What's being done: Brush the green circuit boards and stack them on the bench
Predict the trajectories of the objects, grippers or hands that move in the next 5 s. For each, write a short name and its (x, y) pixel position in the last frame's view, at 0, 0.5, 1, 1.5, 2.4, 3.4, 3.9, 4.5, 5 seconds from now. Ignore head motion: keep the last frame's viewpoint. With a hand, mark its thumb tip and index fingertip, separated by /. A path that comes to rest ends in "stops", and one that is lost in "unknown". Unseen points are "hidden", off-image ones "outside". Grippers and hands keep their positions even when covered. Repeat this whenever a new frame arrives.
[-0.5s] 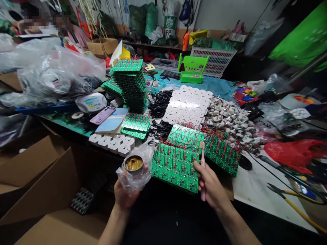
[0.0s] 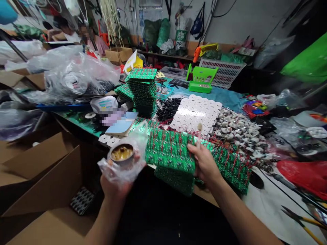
round flux tin in clear plastic bag: (122, 156) (132, 164) (141, 171) (139, 170) (139, 166) (144, 165) (144, 164) (144, 164) (147, 169)
pink toothbrush: (198, 146) (165, 118) (153, 169) (172, 170) (175, 164) (185, 170) (189, 180) (199, 186) (169, 173)
green circuit board with red wires: (171, 151) (145, 125) stops
right hand: (185, 144)/(190, 147) (157, 121)/(161, 124) (163, 169)/(161, 168) (180, 174)/(176, 168) (180, 171)/(178, 165) (193, 173)/(190, 168) (199, 184)/(195, 178) (210, 190)/(205, 183) (181, 179)/(176, 173)

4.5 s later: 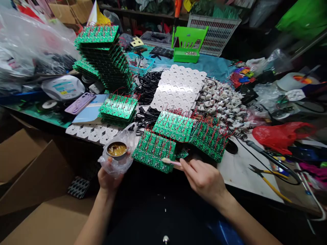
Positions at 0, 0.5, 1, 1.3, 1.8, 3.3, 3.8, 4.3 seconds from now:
round flux tin in clear plastic bag: (117, 152) (121, 156) (121, 156) (123, 157) (123, 156) stops
pink toothbrush: (175, 163) (140, 158) (158, 132) (163, 129) (166, 122) (180, 136) (190, 135) (192, 116)
left hand: (111, 156)/(118, 146) (117, 162)/(121, 151) (117, 163)/(120, 147) (117, 166)/(120, 152) (118, 163)/(120, 151) stops
right hand: (184, 166)/(181, 160) (152, 162)/(149, 156) (164, 138)/(164, 135) (166, 130)/(170, 131) (171, 123)/(174, 125) (189, 135)/(190, 137) (198, 135)/(198, 135) (192, 118)/(192, 120)

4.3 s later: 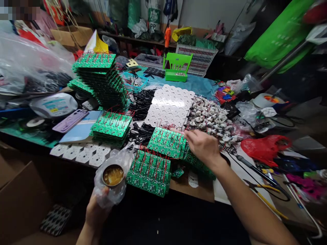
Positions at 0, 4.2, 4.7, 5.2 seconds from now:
pink toothbrush: (185, 133) (224, 174) (234, 159) (192, 140)
green circuit board with red wires: (199, 162) (199, 162) (204, 156) (167, 139)
right hand: (184, 135)/(185, 136) (231, 181)/(227, 174) (221, 158)/(225, 163) (182, 136)/(189, 139)

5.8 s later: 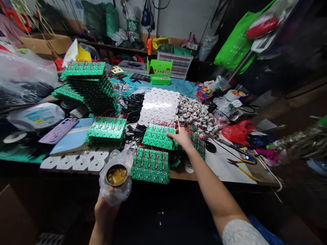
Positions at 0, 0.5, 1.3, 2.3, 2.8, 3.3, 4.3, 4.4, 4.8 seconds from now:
round flux tin in clear plastic bag: (117, 178) (114, 178) (103, 175) (109, 168) (57, 113) (61, 181) (108, 184) (109, 184) (104, 186)
pink toothbrush: (179, 126) (176, 123) (181, 132) (174, 158) (123, 115) (109, 152) (141, 176) (141, 177) (145, 161)
green circuit board with red wires: (160, 136) (156, 135) (160, 128) (147, 167) (101, 125) stops
left hand: (109, 185)/(116, 171) (107, 186)/(114, 172) (97, 181)/(104, 168) (99, 175)/(108, 160) (51, 111)/(52, 108) (43, 193)/(66, 175) (100, 192)/(108, 181) (100, 191)/(110, 181) (93, 193)/(107, 178)
right hand: (167, 133)/(175, 131) (164, 129)/(171, 126) (168, 129)/(173, 131) (161, 161)/(166, 158) (111, 121)/(118, 121) (120, 152)/(113, 147) (150, 176)/(151, 175) (148, 176)/(150, 176) (152, 162)/(152, 159)

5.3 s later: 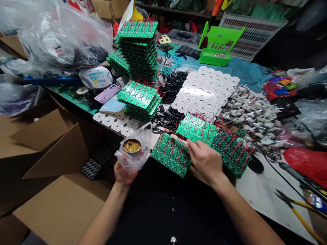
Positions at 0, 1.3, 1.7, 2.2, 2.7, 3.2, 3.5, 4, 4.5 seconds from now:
pink toothbrush: (180, 140) (191, 173) (201, 154) (198, 137) (200, 113) (201, 119) (199, 131) (211, 121) (214, 124)
left hand: (124, 150)/(134, 144) (129, 147)/(136, 140) (129, 147)/(136, 138) (128, 146)/(134, 138) (127, 147)/(135, 141) (126, 146)/(132, 141) (126, 146)/(131, 140) (126, 146)/(133, 139) (127, 144)/(134, 139)
right hand: (187, 146)/(188, 144) (202, 177)/(198, 170) (210, 160)/(208, 155) (206, 144)/(205, 142) (203, 113)/(205, 117) (208, 120)/(209, 124) (207, 132)/(209, 135) (219, 123)/(219, 127) (223, 125)/(224, 128)

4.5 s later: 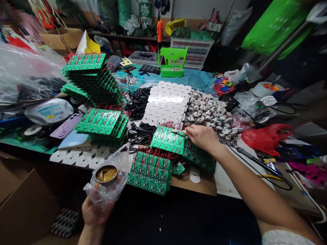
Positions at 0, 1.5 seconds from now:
round flux tin in clear plastic bag: (106, 177) (114, 180)
pink toothbrush: (180, 131) (171, 150)
left hand: (95, 181)/(107, 170) (106, 188)/(114, 174)
right hand: (186, 131)/(189, 133) (177, 159)/(174, 154)

